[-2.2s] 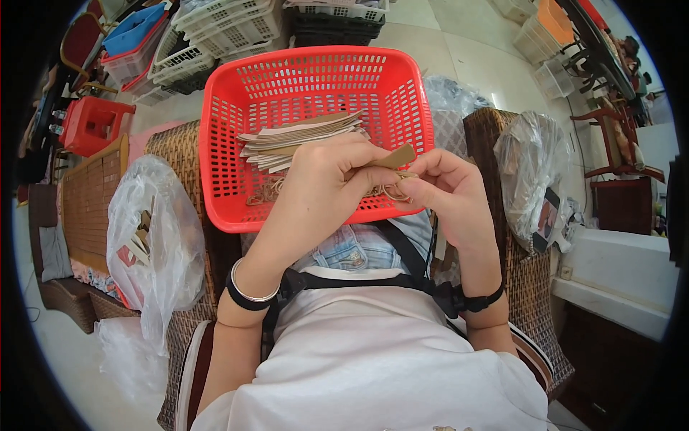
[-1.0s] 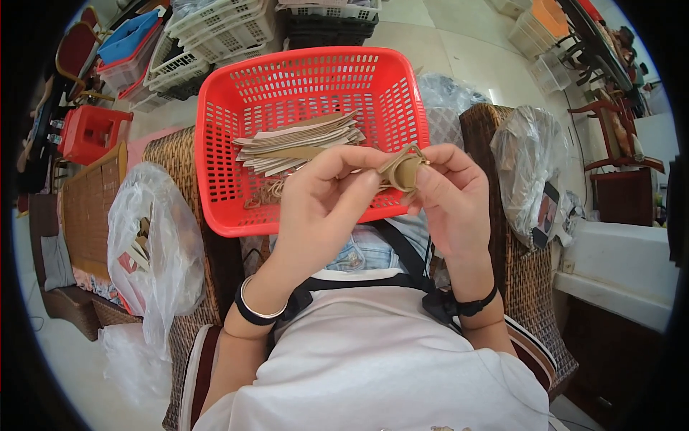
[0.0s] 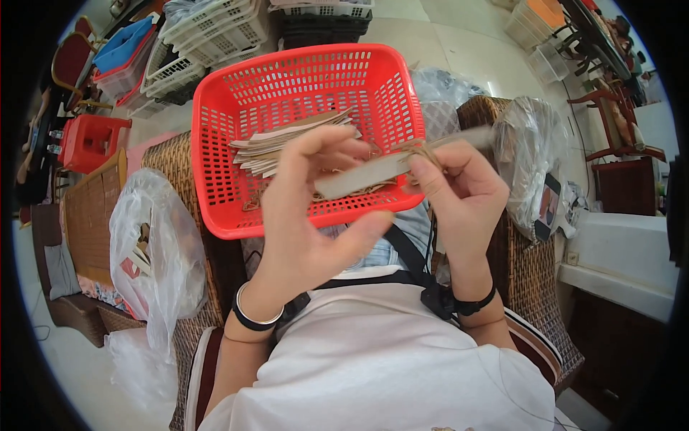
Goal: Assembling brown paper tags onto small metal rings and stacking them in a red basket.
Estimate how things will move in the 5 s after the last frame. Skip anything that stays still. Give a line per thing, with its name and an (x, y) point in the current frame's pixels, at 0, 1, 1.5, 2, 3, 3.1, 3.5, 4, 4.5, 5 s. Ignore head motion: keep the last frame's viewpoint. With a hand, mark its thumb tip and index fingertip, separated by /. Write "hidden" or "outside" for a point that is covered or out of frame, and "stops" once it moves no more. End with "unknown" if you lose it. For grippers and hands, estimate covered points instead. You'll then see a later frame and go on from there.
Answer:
brown strip tag: (396, 165) (415, 198) (409, 174) (390, 187) (402, 228) (410, 203) (444, 180) (457, 209) hidden hidden
small metal ring buckle: (416, 153) (386, 200) (385, 165) (387, 171) (413, 233) (403, 211) (442, 177) (458, 193) hidden hidden
brown strip tag: hidden hidden hidden hidden hidden hidden hidden hidden (330, 95) (348, 159)
left hand: (367, 191)/(354, 167) (381, 173)/(398, 159) (367, 191)/(362, 179) (363, 183)/(370, 169) (393, 238)/(399, 223) (388, 222)/(394, 208) (396, 198)/(393, 196) (325, 127)/(318, 115) (319, 113)/(324, 102) (336, 157)/(352, 155)
right hand: (418, 163)/(423, 158) (407, 191)/(399, 189) (439, 193)/(421, 167) (411, 179)/(417, 195) (420, 189)/(410, 184) (449, 165)/(441, 156) (455, 173)/(454, 156) (468, 150)/(466, 136) (373, 145)/(371, 142) (412, 188)/(399, 158)

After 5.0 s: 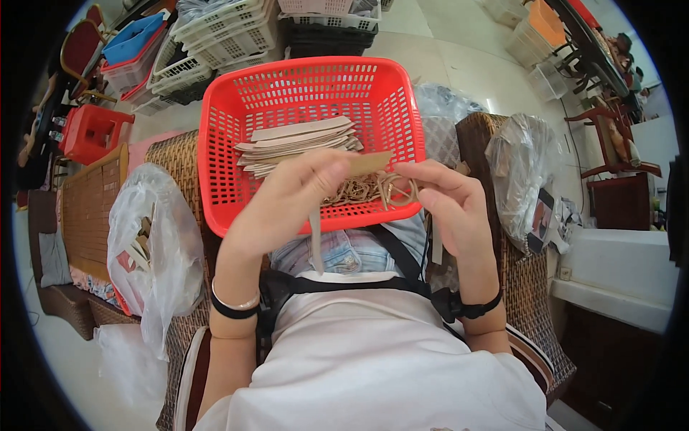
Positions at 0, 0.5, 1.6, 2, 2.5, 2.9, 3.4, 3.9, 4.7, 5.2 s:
brown strip tag: (355, 166) (374, 178) (394, 182) (397, 187) (399, 182) (402, 180) (427, 206) (423, 201) (398, 193) (410, 221)
small metal ring buckle: (398, 190) (400, 191) (403, 177) (402, 179) (417, 175) (431, 173) (420, 173) (396, 194) (399, 178) (413, 208)
left hand: (344, 163)/(358, 163) (367, 191)/(371, 181) (374, 187)/(382, 153) (385, 195)/(375, 187) (378, 199)/(373, 185) (372, 186)/(361, 189) (367, 214)/(387, 176) (389, 210)/(391, 200) (374, 187)/(383, 177) (387, 221)/(393, 206)
right hand: (413, 197)/(402, 167) (413, 186)/(407, 166) (412, 181)/(411, 172) (400, 195)/(409, 181) (416, 185)/(429, 178) (425, 185)/(441, 180) (429, 187)/(435, 177) (418, 200)/(410, 180) (415, 187)/(415, 202) (437, 195)/(416, 189)

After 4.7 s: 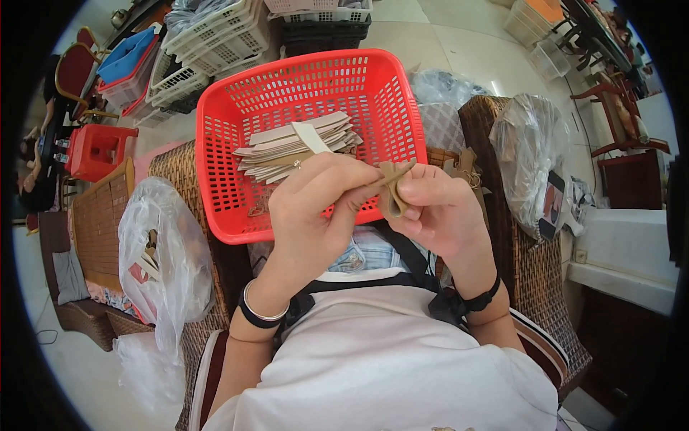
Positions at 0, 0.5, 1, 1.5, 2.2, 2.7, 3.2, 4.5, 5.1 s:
brown strip tag: (390, 189) (404, 218) (435, 179) (464, 196) hidden hidden hidden hidden hidden
small metal ring buckle: (390, 173) (406, 204) (432, 184) (460, 192) hidden hidden hidden hidden hidden
small metal ring buckle: hidden hidden hidden hidden hidden (393, 165) (410, 177) (403, 190) (395, 187)
left hand: (366, 184)/(373, 173) (381, 219)/(385, 203) (406, 195)/(404, 188) (322, 118)/(322, 114) (335, 125)/(327, 119) (335, 129)/(325, 122) (331, 145)/(329, 135) (379, 204)/(381, 191) (363, 203)/(369, 192)
right hand: (406, 182)/(409, 197) (430, 189)/(407, 184) (457, 167)/(446, 140) (474, 178)/(473, 157) (369, 158)/(366, 155) (409, 172)/(409, 160) (420, 181)/(410, 166) (407, 200)/(397, 158) (413, 189)/(403, 174)

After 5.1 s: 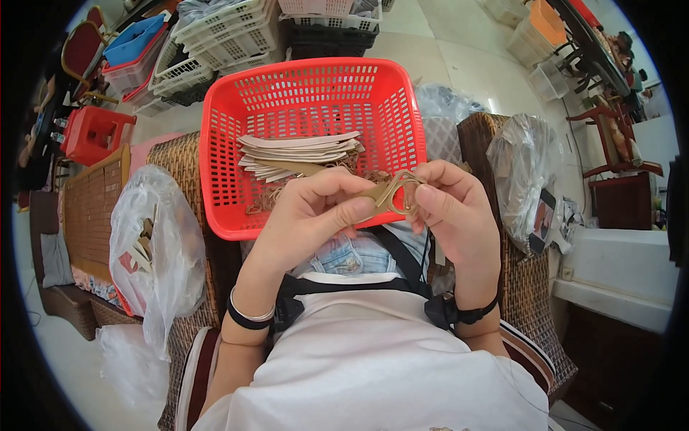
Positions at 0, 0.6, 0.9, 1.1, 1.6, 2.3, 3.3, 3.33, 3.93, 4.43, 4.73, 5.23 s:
brown strip tag: (377, 196) (392, 194) (387, 189) (388, 187) (393, 170) (370, 177) (372, 180) (372, 180) (408, 172) (420, 190) (417, 186) (386, 167)
small metal ring buckle: (403, 193) (390, 194) (390, 188) (392, 185) (398, 171) (392, 171) (400, 171) (400, 172) (424, 163) (394, 193) (390, 189) (384, 142)
left hand: (371, 206)/(376, 196) (380, 198)/(362, 177) (377, 198)/(362, 172) (387, 203)/(372, 187) (373, 197)/(362, 198) (373, 177)/(374, 157) (376, 181)/(379, 160) (376, 182)/(378, 160) (388, 190)/(388, 179) (385, 175)/(393, 154) (390, 206)/(391, 193) (367, 163)/(367, 152)
right hand: (420, 195)/(410, 181) (407, 190)/(399, 184) (404, 188)/(398, 181) (404, 189)/(403, 180) (399, 178)/(400, 170) (401, 179)/(406, 141) (402, 179)/(408, 155) (403, 180)/(408, 158) (423, 174)/(434, 166) (414, 194)/(409, 178) (420, 186)/(411, 163) (413, 162)/(412, 182)

